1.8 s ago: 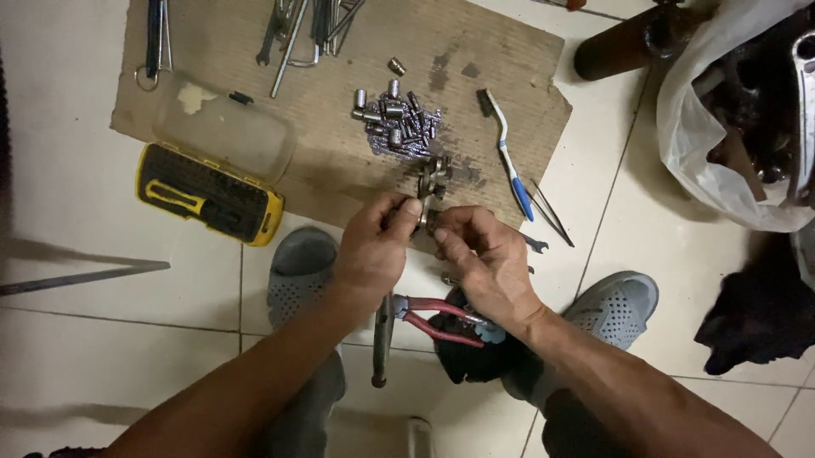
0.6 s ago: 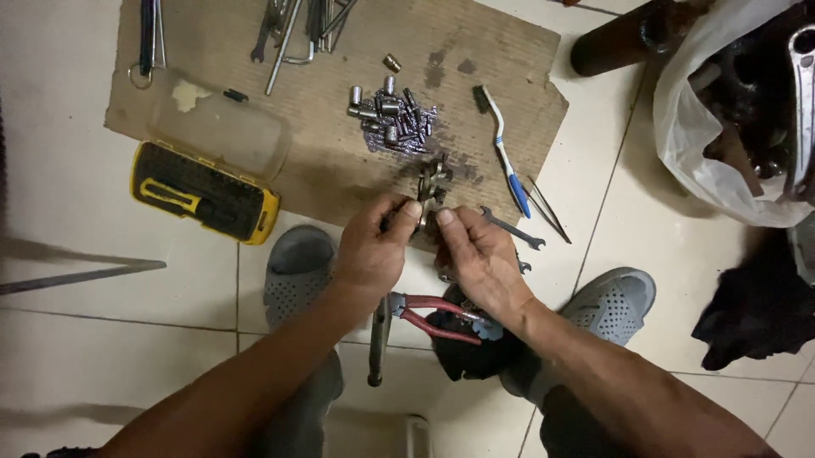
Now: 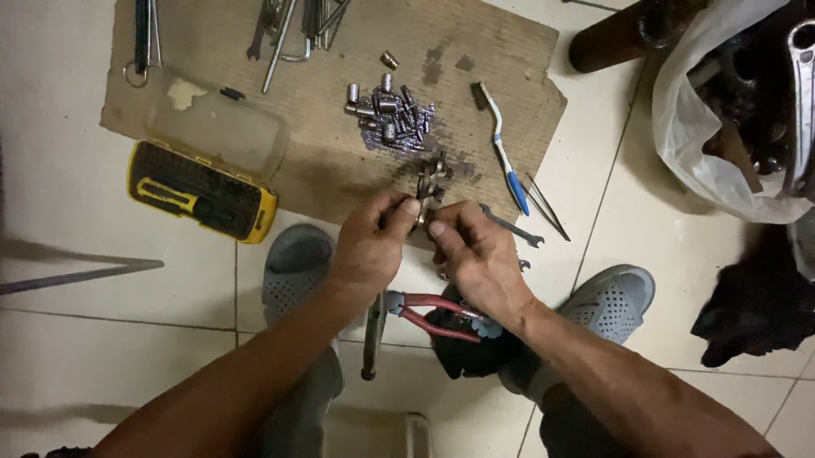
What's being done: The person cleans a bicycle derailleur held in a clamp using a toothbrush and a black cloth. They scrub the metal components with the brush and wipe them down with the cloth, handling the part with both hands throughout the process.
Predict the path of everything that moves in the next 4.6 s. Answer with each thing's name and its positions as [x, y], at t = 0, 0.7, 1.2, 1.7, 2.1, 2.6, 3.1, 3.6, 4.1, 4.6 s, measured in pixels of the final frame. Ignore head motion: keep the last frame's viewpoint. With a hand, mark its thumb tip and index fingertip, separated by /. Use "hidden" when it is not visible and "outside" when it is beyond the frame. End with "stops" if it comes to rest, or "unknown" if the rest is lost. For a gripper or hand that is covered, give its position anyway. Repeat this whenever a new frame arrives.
larger open-end wrench: hidden hidden [441, 234] [459, 239] [445, 260] [431, 256] [417, 267] [438, 265] [425, 290] [417, 285]
left hand: [411, 199]/[416, 206] [408, 197]/[410, 204] [404, 200]/[403, 204] [393, 206]/[407, 199] [406, 219]/[412, 208] [407, 221]/[414, 216] [420, 226]/[413, 208] [408, 224]/[411, 209] stops
right hand: [434, 224]/[427, 229] [426, 213]/[419, 224] [438, 260]/[460, 245] [460, 263]/[459, 260] [469, 318]/[447, 291] [438, 304]/[424, 291] [403, 302]/[405, 297] [427, 274]/[433, 278] [415, 265]/[411, 286] [412, 253]/[409, 270]

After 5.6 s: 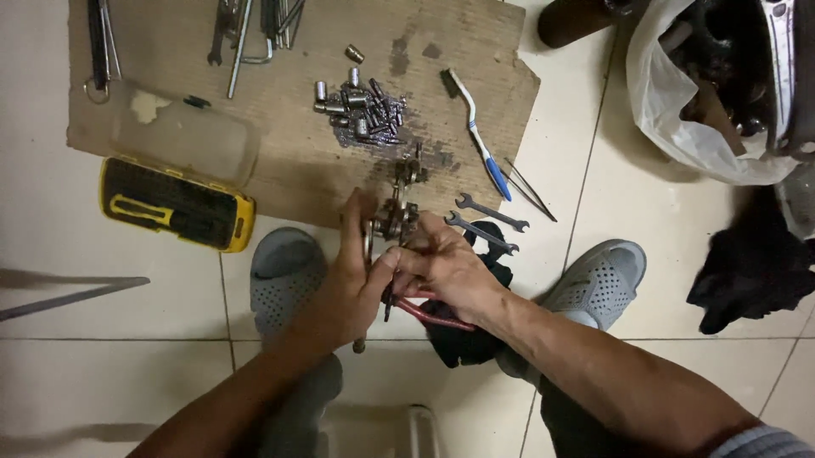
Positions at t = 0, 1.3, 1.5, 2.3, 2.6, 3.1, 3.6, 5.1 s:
metal bicycle brake caliper: [402, 196] [388, 141] stops
silver locking pliers: [368, 248] [344, 201] [343, 199] [346, 198] [344, 198] [344, 196] stops
larger open-end wrench: [391, 277] hidden hidden [379, 201] stops
small silver open-end wrench: [481, 233] hidden hidden [466, 228] [461, 227] [453, 212] [421, 169] hidden
left hand: [397, 252]/[361, 191] [387, 228]/[383, 215] [379, 216]/[382, 199] [384, 220]/[375, 222] [381, 217]/[377, 215] [381, 210]/[374, 211] [378, 211]/[375, 213] [374, 212]/[374, 219]
right hand: [385, 254]/[398, 241] [369, 193]/[371, 168] [365, 198]/[369, 173] [484, 226]/[494, 218] [469, 242]/[478, 233] [463, 223]/[454, 224] [453, 156]/[446, 166] [415, 143]/[406, 140]

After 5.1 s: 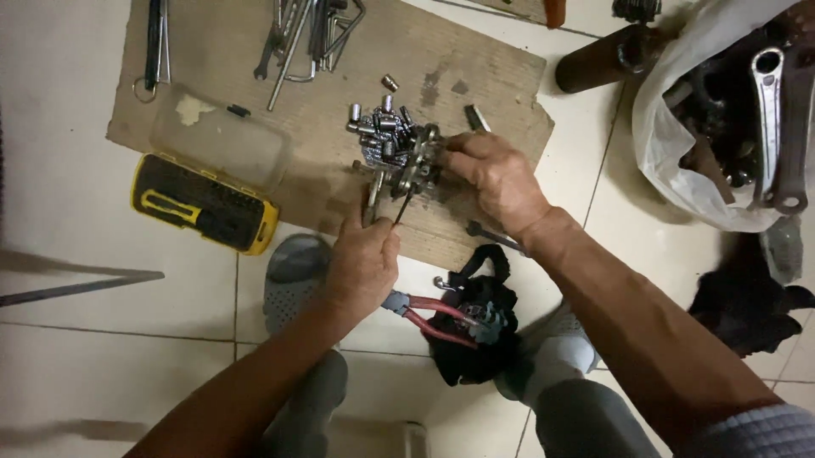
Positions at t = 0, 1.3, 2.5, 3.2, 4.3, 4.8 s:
metal bicycle brake caliper: [419, 162] [457, 166] stops
silver locking pliers: [372, 204] [400, 185] stops
larger open-end wrench: [401, 210] [424, 203] [425, 210] [424, 210] [427, 204] [426, 203]
left hand: [398, 224]/[395, 231] [415, 212]/[410, 169] [422, 225]/[408, 177] [412, 215]/[403, 177] [415, 218]/[404, 196] [405, 209]/[404, 195]
right hand: [444, 165]/[435, 161] [518, 189]/[501, 187] [505, 175]/[495, 175] [497, 175]/[499, 181] [500, 185]/[504, 188] [494, 187]/[502, 183]

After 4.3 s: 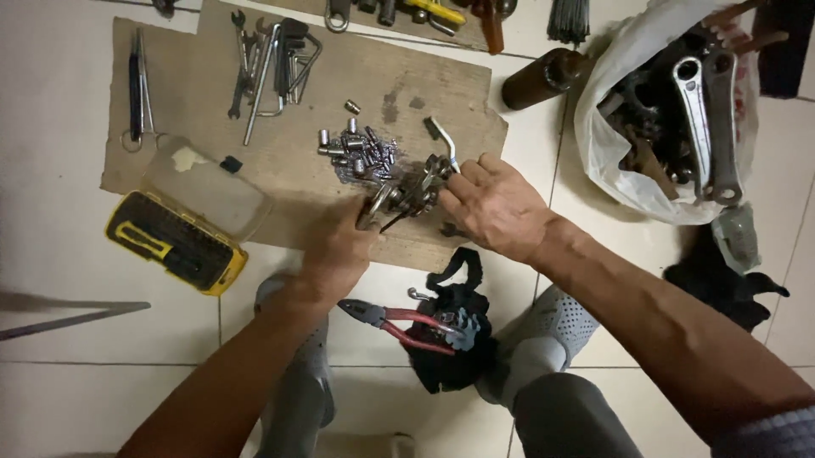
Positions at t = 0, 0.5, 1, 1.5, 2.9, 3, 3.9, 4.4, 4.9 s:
metal bicycle brake caliper: [423, 186] [423, 188] [441, 196] [425, 183] [420, 188] [419, 188] [420, 177] stops
silver locking pliers: [373, 210] [375, 209] [385, 213] [386, 255] [393, 258] [390, 258] [401, 256] [405, 255] [405, 249]
larger open-end wrench: [392, 223] [392, 223] [405, 227] [425, 238] [416, 269] [425, 266] [437, 251] stops
small silver open-end wrench: hidden hidden hidden [505, 234] [490, 271] stops
left hand: [384, 236]/[372, 217] [376, 228]/[374, 215] [409, 236]/[393, 198] [425, 251]/[420, 254] [398, 260]/[375, 248] [408, 268]/[378, 257] [407, 284]/[402, 291] [436, 329]/[410, 306] [445, 323]/[441, 290]
right hand: [452, 202]/[457, 203] [445, 203]/[454, 199] [463, 211]/[471, 210] [540, 236]/[534, 244] [425, 309]/[418, 301] [433, 311]/[430, 307] [417, 325]/[401, 299] [411, 269]/[420, 291] [411, 268]/[418, 286]

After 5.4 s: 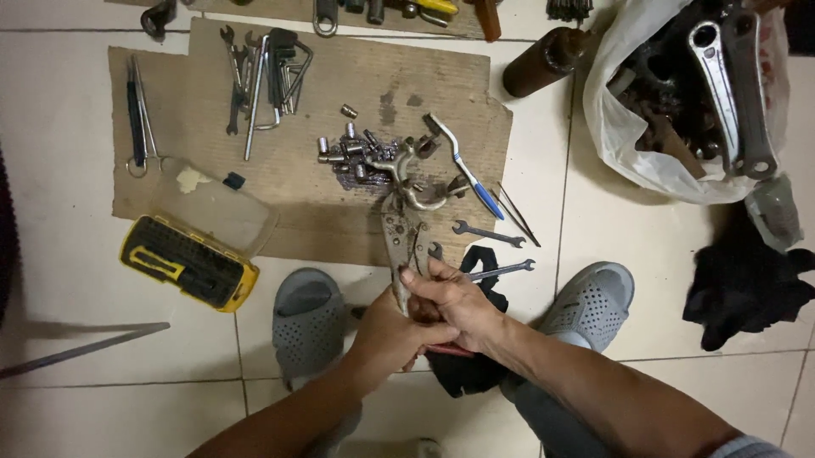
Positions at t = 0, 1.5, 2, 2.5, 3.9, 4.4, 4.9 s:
metal bicycle brake caliper: [407, 176] [454, 186] [524, 290] outside hidden hidden hidden
silver locking pliers: [404, 252] outside stops
left hand: [455, 329]/[442, 293] [453, 201]/[445, 200] [492, 352]/[507, 315] unknown
right hand: [405, 274]/[432, 285] [461, 271]/[473, 259] [616, 259]/[501, 234] unknown

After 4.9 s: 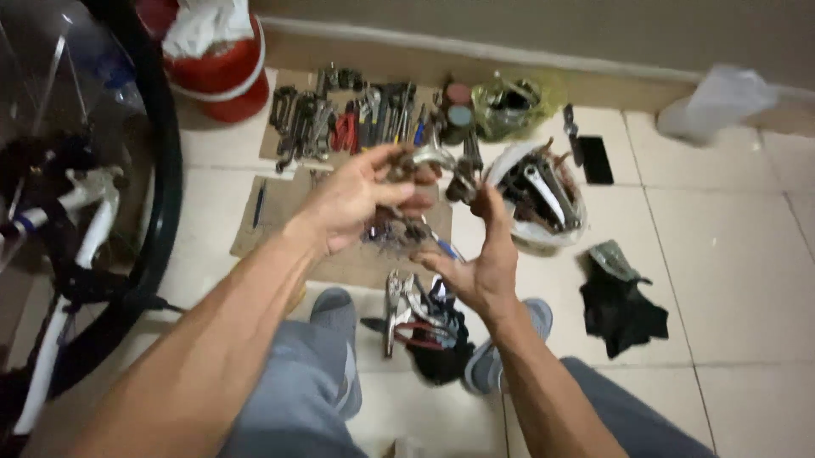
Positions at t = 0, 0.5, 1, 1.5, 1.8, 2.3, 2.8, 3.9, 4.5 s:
metal bicycle brake caliper: [428, 176] [413, 179] [414, 182] [421, 182] [431, 189] [439, 192] [423, 207] [383, 186] [367, 184]
silver locking pliers: [400, 305] [400, 305] [400, 305] [400, 305] [400, 305] [400, 305] [400, 305] [394, 281] [388, 273]
black cloth: [441, 356] [434, 359] [439, 360] [438, 369] [449, 372] [449, 355] [433, 387] [406, 318] [406, 318]
left hand: [415, 187]/[424, 149] [402, 193]/[414, 160] [402, 182]/[418, 157] [401, 170]/[421, 155] [416, 178]/[432, 165] [421, 188]/[438, 174] [416, 191]/[431, 178] [376, 174]/[389, 161] [361, 170]/[374, 160]
right hand: [415, 257]/[494, 180] [441, 361]/[445, 329] [447, 368]/[442, 367] [462, 355]/[465, 350] [464, 341]/[467, 341] [462, 371]/[470, 374] [409, 368]/[448, 342] [369, 344]/[417, 302] [396, 329]/[403, 286]

